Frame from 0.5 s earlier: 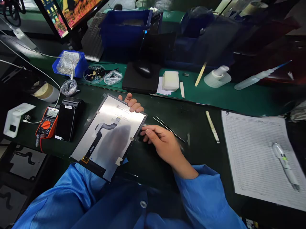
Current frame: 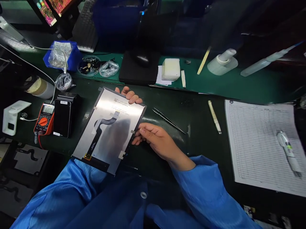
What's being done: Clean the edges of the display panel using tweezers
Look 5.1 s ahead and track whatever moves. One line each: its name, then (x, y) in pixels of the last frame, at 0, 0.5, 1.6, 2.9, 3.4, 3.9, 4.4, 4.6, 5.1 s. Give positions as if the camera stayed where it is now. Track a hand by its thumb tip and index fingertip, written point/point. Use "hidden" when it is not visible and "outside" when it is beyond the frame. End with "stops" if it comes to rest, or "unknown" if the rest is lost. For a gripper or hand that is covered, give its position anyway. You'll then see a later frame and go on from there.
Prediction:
display panel with flex cable: (109, 130) (109, 132) (111, 140) (116, 142) (121, 141) (121, 139) (123, 142) (126, 144) (132, 147)
right hand: (140, 129)/(135, 135) (138, 132)/(132, 133) (139, 136)/(136, 136) (165, 115)/(152, 122) (162, 118)/(156, 127) (158, 124)/(152, 119) (155, 123)/(152, 127) (157, 126)/(152, 127) (157, 121)/(155, 125)

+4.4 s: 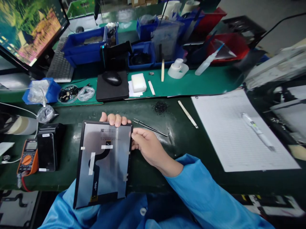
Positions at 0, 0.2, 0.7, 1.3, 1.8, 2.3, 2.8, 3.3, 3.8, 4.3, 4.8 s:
display panel with flex cable: (104, 163) (107, 164) (112, 166) (112, 169) (110, 165) (112, 163) (109, 166) (110, 165) (110, 166) (109, 168) (111, 164)
left hand: (102, 113)/(110, 127) (102, 114)/(112, 128) (106, 116)/(116, 129) (104, 115)/(115, 128) (91, 118)/(111, 128) (95, 119)/(113, 129) (91, 119)/(109, 130) (95, 118)/(111, 128) (95, 120)/(111, 127) (107, 116)/(113, 128) (106, 115)/(115, 128)
right hand: (130, 136)/(129, 140) (133, 139)/(129, 140) (131, 134)/(131, 138) (126, 135)/(128, 136) (125, 136)/(127, 131) (125, 138)/(128, 133) (124, 138)/(126, 132) (124, 138)/(127, 131) (123, 138)/(126, 134) (125, 137)/(125, 135) (132, 137)/(129, 135)

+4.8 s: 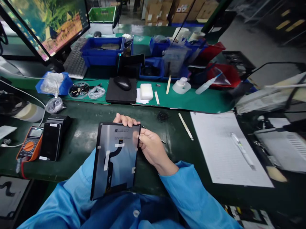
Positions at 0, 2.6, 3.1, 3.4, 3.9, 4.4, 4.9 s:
display panel with flex cable: (116, 159) hidden hidden hidden (104, 149) (104, 150) (103, 152)
metal tweezers: (150, 132) (139, 134) (141, 136) (138, 136) (140, 136) (152, 128) (166, 125)
right hand: (137, 137)/(135, 136) (140, 135)/(135, 133) (139, 138)/(133, 134) (140, 137)/(134, 135) (139, 137)/(133, 136) (148, 127)/(145, 122) (163, 119)/(161, 112)

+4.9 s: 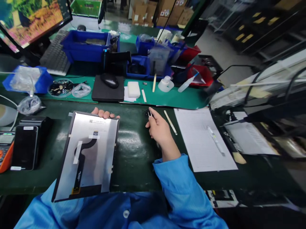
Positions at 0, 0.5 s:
right hand: (149, 117)/(148, 109) (138, 122)/(140, 126)

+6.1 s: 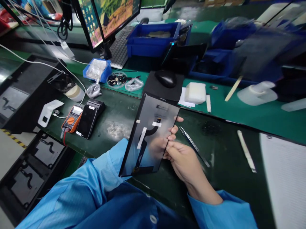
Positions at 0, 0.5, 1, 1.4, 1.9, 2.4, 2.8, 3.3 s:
display panel with flex cable: (150, 136) (147, 134) (149, 135) (150, 137) (147, 137) (143, 135) (144, 138) (144, 137)
left hand: (172, 137)/(178, 121) (165, 121)/(179, 120) (172, 143)/(174, 120) (173, 147)/(177, 121) (170, 128)/(177, 118) (162, 111)/(179, 115) (170, 113)/(182, 119) (163, 113)/(180, 118)
right hand: (163, 148)/(165, 155) (162, 146)/(164, 152) (162, 146)/(164, 152) (163, 147)/(166, 154) (165, 147)/(166, 153) (170, 146)/(168, 152) (168, 148)/(170, 155) (168, 148)/(169, 155)

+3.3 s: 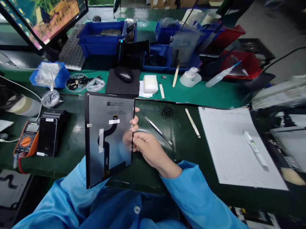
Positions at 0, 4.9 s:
display panel with flex cable: (110, 137) (106, 127)
metal tweezers: (158, 130) (138, 141)
left hand: (122, 110)/(138, 111) (116, 106)/(134, 110)
right hand: (133, 141)/(136, 147) (137, 143)/(131, 139)

